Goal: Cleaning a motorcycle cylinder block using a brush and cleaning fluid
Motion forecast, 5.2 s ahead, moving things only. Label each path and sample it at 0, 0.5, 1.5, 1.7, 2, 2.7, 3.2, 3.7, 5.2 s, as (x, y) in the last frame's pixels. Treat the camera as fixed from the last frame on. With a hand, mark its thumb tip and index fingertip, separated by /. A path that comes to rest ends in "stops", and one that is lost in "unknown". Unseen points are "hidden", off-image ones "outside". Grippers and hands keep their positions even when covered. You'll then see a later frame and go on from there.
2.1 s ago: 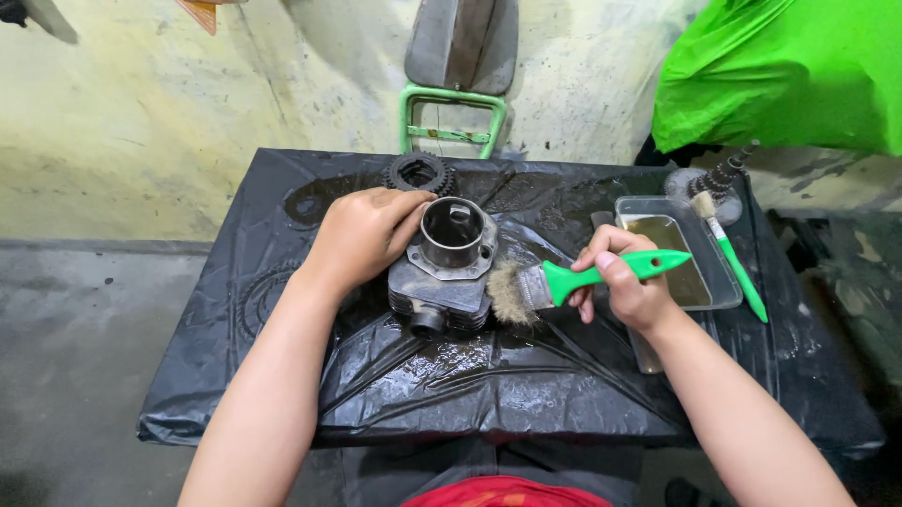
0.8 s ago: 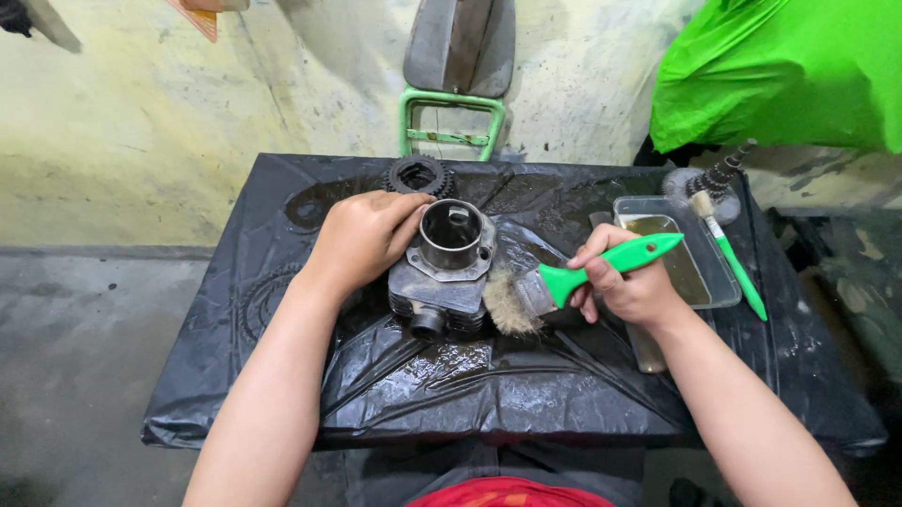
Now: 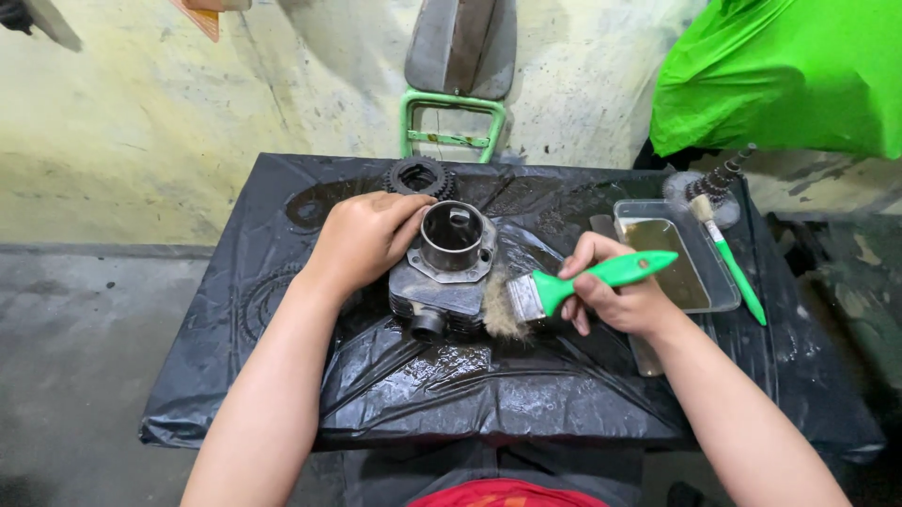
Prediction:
wide green-handled paintbrush: (569, 286) (569, 279) (575, 259) (566, 279) (577, 254) (568, 259) (553, 283) (552, 280) (534, 308)
right hand: (571, 281)/(562, 277) (600, 268)/(566, 271) (583, 245)/(576, 241) (577, 280)/(563, 265) (599, 233)/(578, 234) (592, 246)/(566, 245) (570, 276)/(543, 272) (574, 267)/(547, 265) (550, 306)/(526, 301)

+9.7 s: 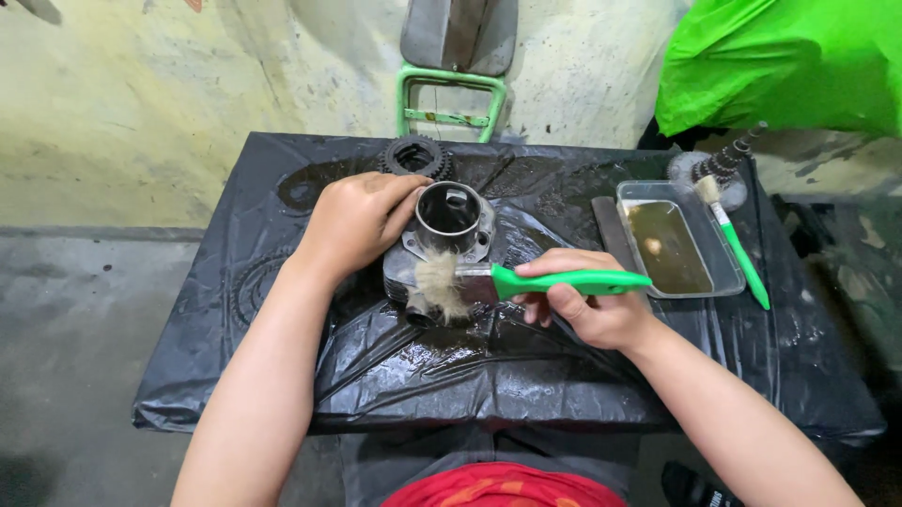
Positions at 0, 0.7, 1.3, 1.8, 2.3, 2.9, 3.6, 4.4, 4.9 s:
wide green-handled paintbrush: (527, 283) (534, 290) (565, 260) (572, 272) (576, 272) (572, 283) stops
right hand: (550, 289)/(517, 281) (552, 294)/(523, 287) (582, 250)/(560, 251) (573, 258)/(564, 264) (581, 256)/(566, 269) (578, 267)/(554, 282) (578, 262)/(554, 275) stops

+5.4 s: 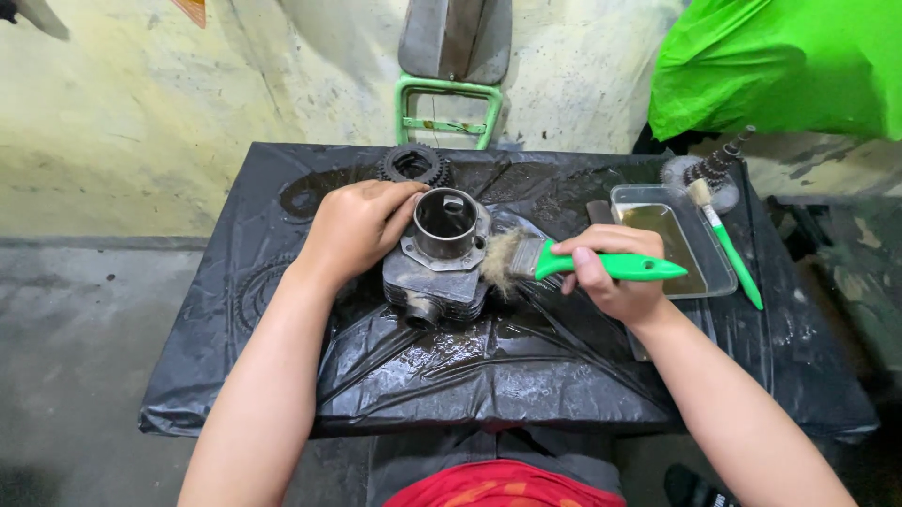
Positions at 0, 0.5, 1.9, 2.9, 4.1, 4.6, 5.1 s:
wide green-handled paintbrush: (572, 262) (565, 287) (573, 270) (567, 288) (572, 274) (569, 285) (568, 283)
right hand: (577, 247)/(556, 257) (568, 273)/(546, 282) (577, 261)/(547, 265) (573, 274)/(538, 281) (578, 260)/(546, 265) (575, 275)/(538, 280) (571, 271)/(534, 277)

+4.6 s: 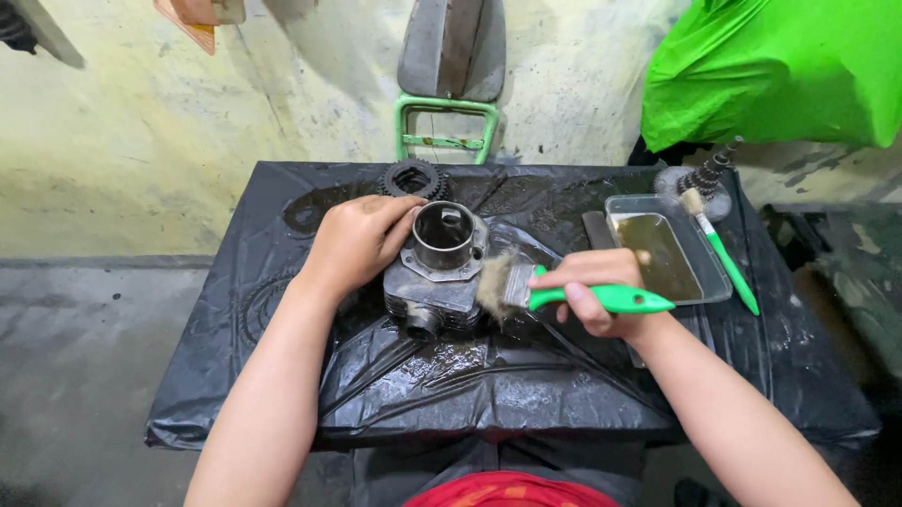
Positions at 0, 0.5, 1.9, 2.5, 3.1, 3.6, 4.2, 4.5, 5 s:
wide green-handled paintbrush: (564, 293) (563, 291) (569, 243) (564, 257) (564, 264) (570, 238) (564, 256) (557, 275) (571, 240)
right hand: (569, 283)/(534, 289) (565, 279)/(530, 286) (579, 225)/(560, 230) (573, 238)/(556, 246) (571, 245)/(556, 259) (579, 225)/(561, 229) (572, 237)/(555, 246) (564, 254)/(549, 267) (579, 226)/(563, 231)

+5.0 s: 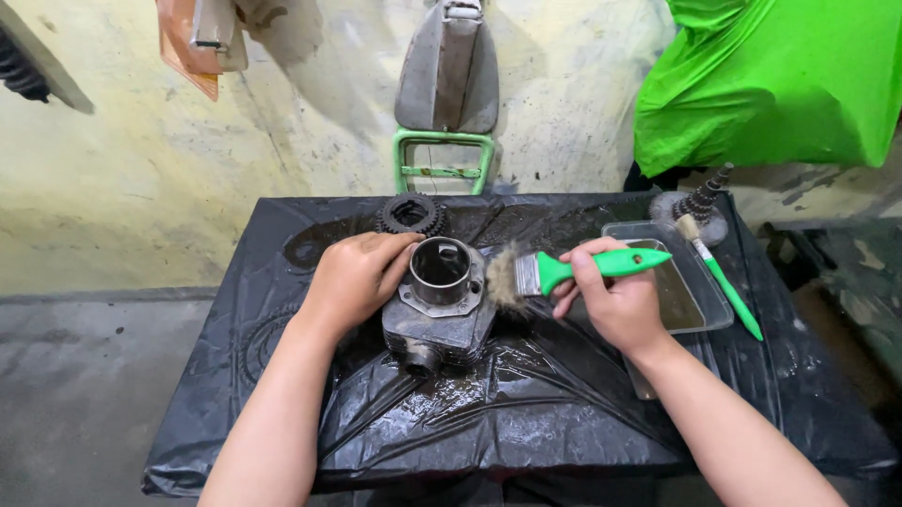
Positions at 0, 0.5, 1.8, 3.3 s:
wide green-handled paintbrush: (569, 270) (565, 295) (561, 337) (565, 318)
right hand: (577, 256)/(561, 261) (570, 277)/(557, 286) (554, 327)/(554, 342) (565, 307)/(543, 314)

